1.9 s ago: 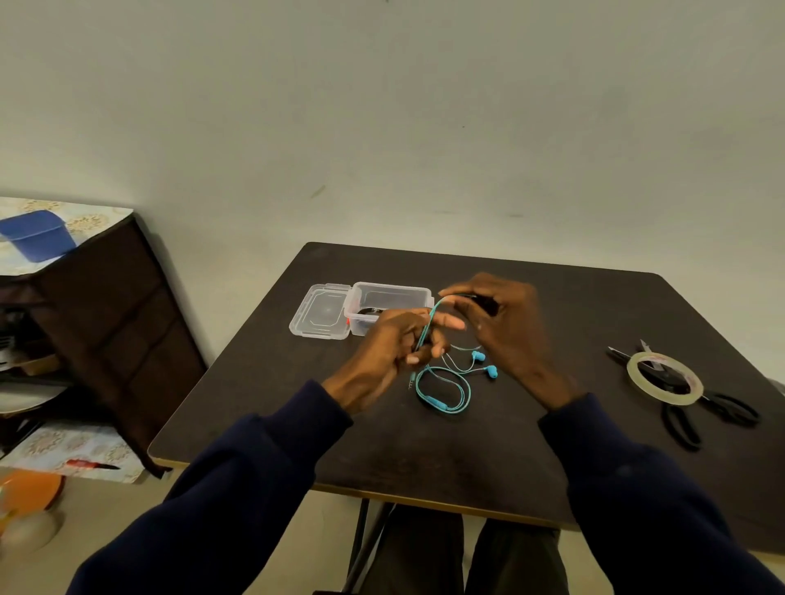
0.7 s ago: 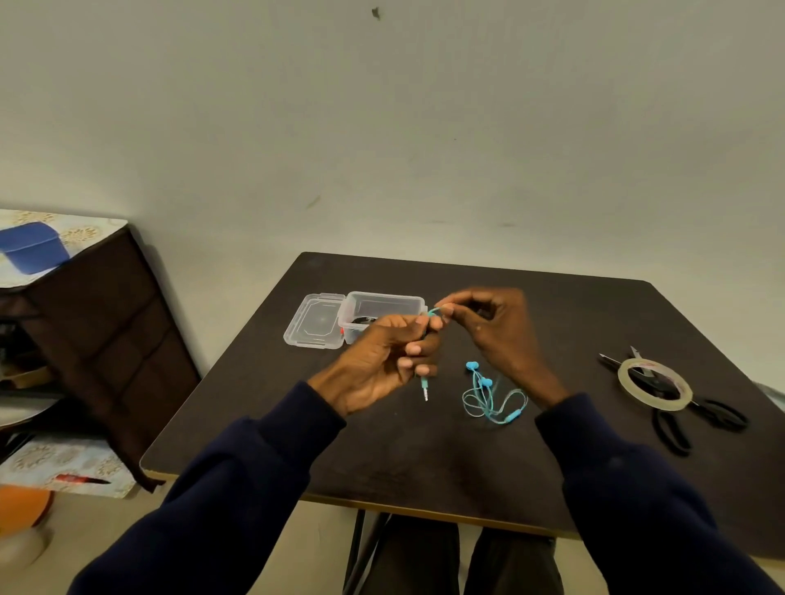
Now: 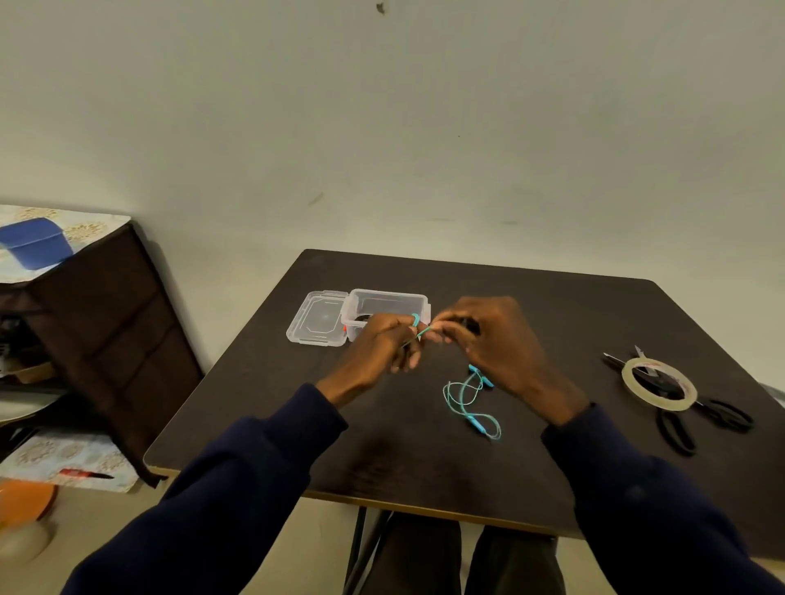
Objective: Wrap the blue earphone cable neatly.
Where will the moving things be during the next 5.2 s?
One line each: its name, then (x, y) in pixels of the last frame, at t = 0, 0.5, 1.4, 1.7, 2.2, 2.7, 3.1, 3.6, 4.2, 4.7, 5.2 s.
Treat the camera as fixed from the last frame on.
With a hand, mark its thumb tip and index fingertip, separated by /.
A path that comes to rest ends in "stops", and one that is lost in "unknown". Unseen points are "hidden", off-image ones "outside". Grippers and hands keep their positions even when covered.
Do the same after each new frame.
blue earphones: (464, 390) (409, 327) (418, 333) (398, 319) (417, 356) (394, 315) (409, 328) (429, 343) (418, 342) (437, 332) (429, 348)
left hand: (409, 320)/(431, 343) (402, 285)/(424, 287) (414, 299)/(426, 305) (400, 286)/(424, 287) (423, 316)/(440, 363) (383, 266)/(402, 281) (418, 311)/(436, 350) (416, 301)/(413, 334) (421, 303)/(421, 337) (424, 315)/(422, 360) (415, 317)/(432, 345)
right hand: (435, 324)/(430, 324) (411, 345)/(398, 352) (427, 320)/(416, 329) (405, 358)/(389, 353) (436, 319)/(432, 315) (408, 367)/(389, 379) (427, 327)/(426, 332) (434, 340)/(416, 336) (436, 337)/(420, 346) (431, 336)/(426, 331) (451, 342)/(440, 333)

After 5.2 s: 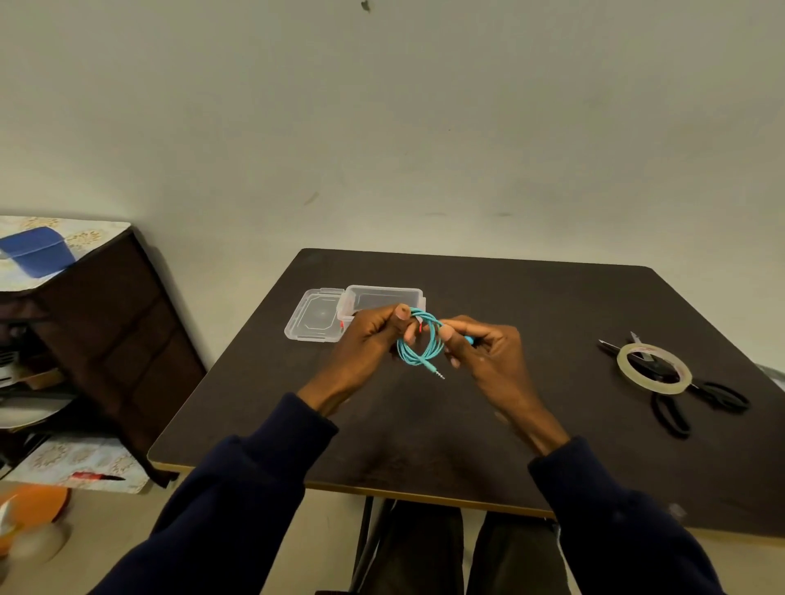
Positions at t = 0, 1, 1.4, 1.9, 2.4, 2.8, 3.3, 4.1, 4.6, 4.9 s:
blue earphones: (420, 339) (420, 337) (425, 335) (430, 336) (440, 347) (441, 347) (437, 348) (416, 345) stops
left hand: (405, 309)/(422, 335) (409, 306)/(414, 334) (412, 308)/(429, 329) (419, 313)/(437, 329) (426, 319)/(444, 338) (421, 318)/(442, 340) (422, 318)/(440, 341) (406, 307)/(412, 343) (410, 313)/(418, 347) (411, 313)/(418, 339)
right hand: (441, 332)/(430, 324) (428, 342)/(433, 324) (430, 341)/(438, 322) (428, 341)/(448, 316) (431, 353)/(431, 333) (434, 349)/(434, 338) (457, 349)/(434, 341) (467, 354)/(457, 344) (465, 357)/(457, 344) (462, 360)/(455, 345)

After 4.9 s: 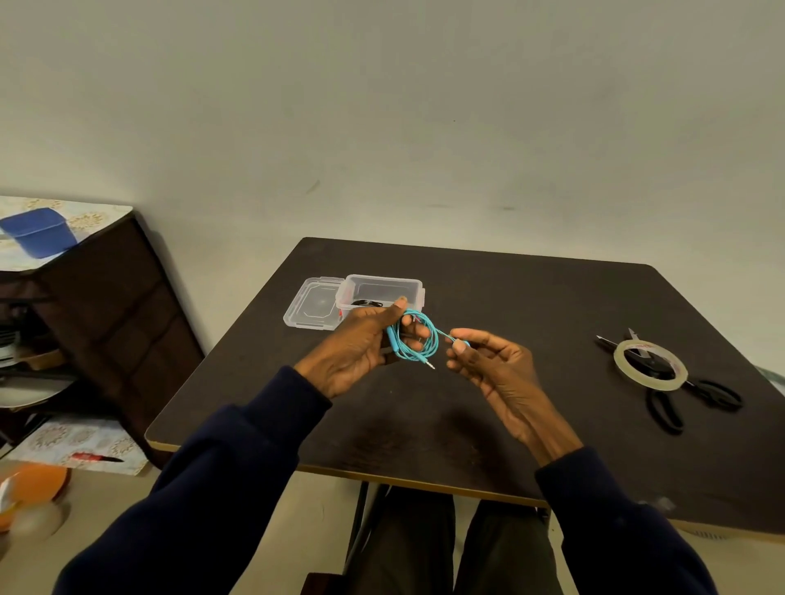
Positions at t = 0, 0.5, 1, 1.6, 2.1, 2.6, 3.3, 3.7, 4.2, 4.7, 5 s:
blue earphones: (413, 336) (415, 337) (415, 335) (417, 336) (421, 338) (427, 336) (431, 339) (425, 333) (425, 331) (423, 329) (415, 331)
left hand: (409, 302)/(415, 327) (406, 297)/(419, 326) (402, 297)/(413, 324) (404, 298)/(418, 322) (409, 301)/(422, 323) (427, 300)/(437, 323) (425, 298)/(434, 325) (416, 292)/(421, 322) (420, 293)/(426, 320) (419, 291)/(425, 317) (412, 291)/(417, 315)
right hand: (458, 349)/(452, 334) (461, 343)/(458, 331) (441, 329)/(445, 316) (436, 344)/(434, 334) (440, 347)/(441, 332) (432, 343)/(430, 330) (439, 340)/(431, 326) (462, 343)/(452, 334) (454, 345)/(439, 333) (450, 339)/(430, 330) (444, 349)/(431, 337)

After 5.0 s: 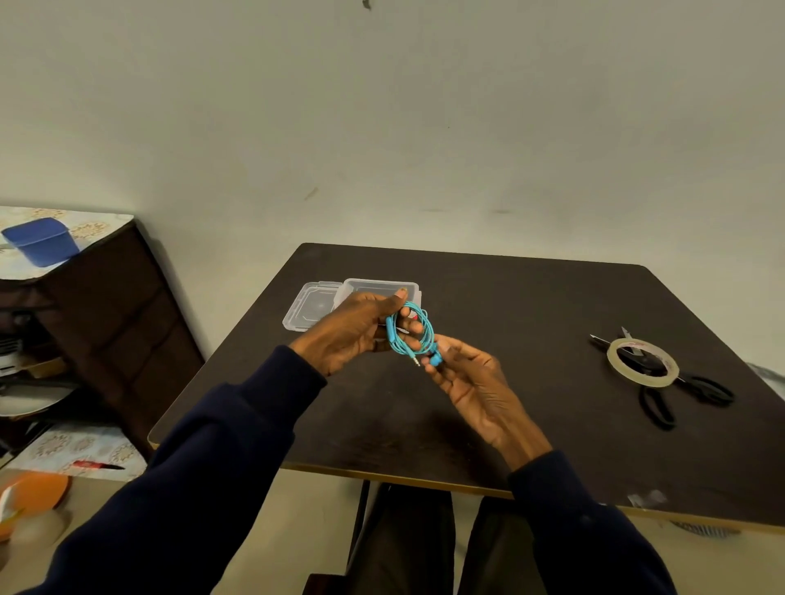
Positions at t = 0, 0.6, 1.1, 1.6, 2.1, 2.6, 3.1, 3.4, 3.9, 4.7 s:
blue earphones: (411, 331) (415, 333) (431, 332) (452, 360) (471, 390) stops
left hand: (407, 293)/(413, 315) (408, 294)/(417, 324) (425, 296)/(432, 324) (447, 331)/(449, 352) (466, 374)/(469, 374) (464, 373)/(463, 366) (465, 377)/(467, 370) (461, 378)/(466, 372) (461, 369)/(459, 361) (432, 365)/(441, 362)
right hand: (440, 348)/(427, 337) (443, 351)/(431, 338) (443, 344)/(432, 331) (483, 369)/(476, 361) (492, 395)/(498, 395) (495, 382)/(494, 384) (470, 389)/(471, 367) (475, 385)/(472, 378) (475, 383)/(477, 377) (525, 387)/(517, 375)

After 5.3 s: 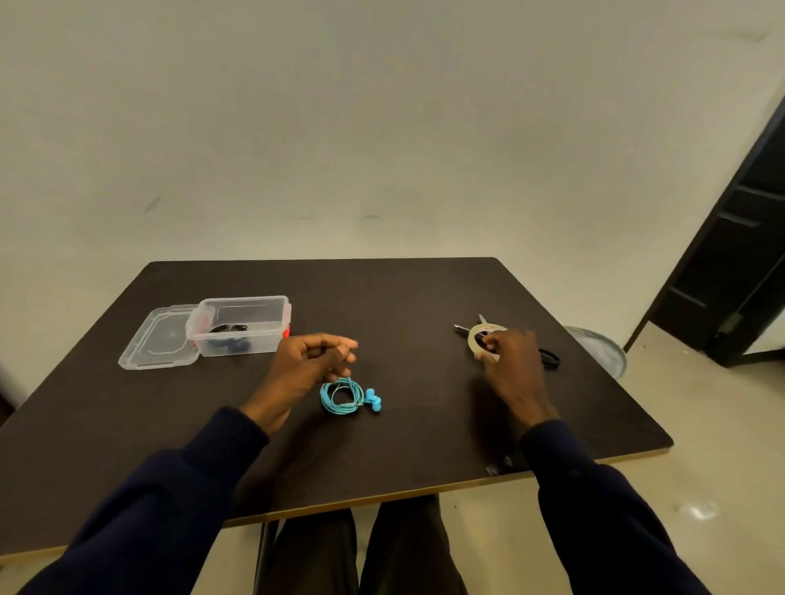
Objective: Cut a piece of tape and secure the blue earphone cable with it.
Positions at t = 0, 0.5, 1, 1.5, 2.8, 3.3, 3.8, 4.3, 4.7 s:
roll of clear tape: (488, 342) (422, 326) (339, 346) (316, 348) (310, 347) (309, 353) (310, 354) (301, 354) (304, 360)
left hand: (345, 349)/(352, 344) (349, 339)/(352, 316) (322, 330)/(330, 318) (298, 330)/(304, 317) (282, 338)/(285, 327) (289, 341)/(301, 315) (285, 340)/(287, 318) (278, 340)/(278, 317) (279, 353)/(284, 334)
right hand: (477, 355)/(485, 341) (426, 335)/(424, 333) (340, 324)/(341, 346) (331, 336)/(316, 343) (327, 340)/(302, 341) (316, 330)/(302, 343) (326, 333)/(312, 345) (319, 336)/(310, 346) (321, 342)/(315, 359)

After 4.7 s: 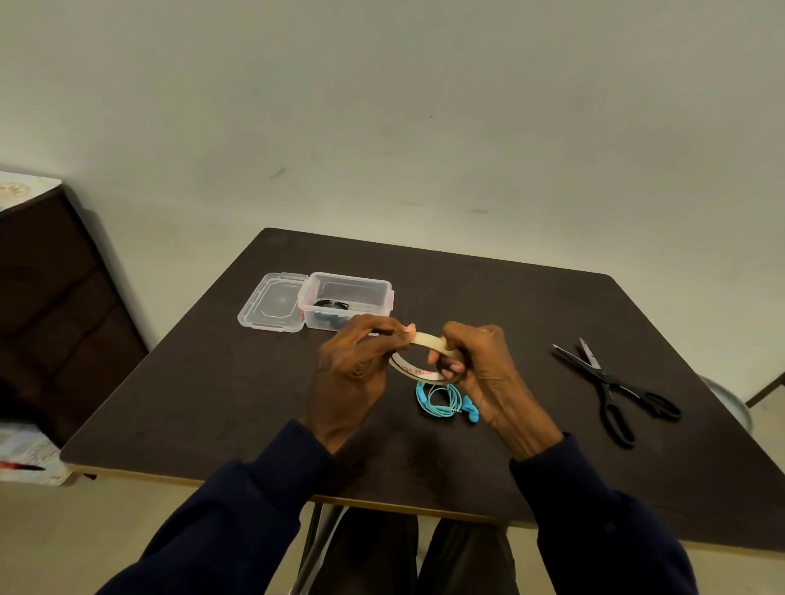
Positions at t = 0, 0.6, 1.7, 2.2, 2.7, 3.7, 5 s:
roll of clear tape: (424, 358) (422, 350) (446, 349) (442, 343) (438, 341) (427, 337) (425, 333)
left hand: (397, 344)/(404, 326) (396, 325)/(402, 307) (434, 339)/(425, 330) (426, 339)/(420, 339) (422, 336)/(419, 322) (417, 330)/(414, 321) (413, 325)/(406, 311)
right hand: (440, 342)/(440, 361) (446, 363)/(418, 352) (437, 368)/(430, 351) (432, 359)/(427, 347) (424, 360)/(420, 347) (416, 354)/(412, 335) (412, 352)/(406, 341)

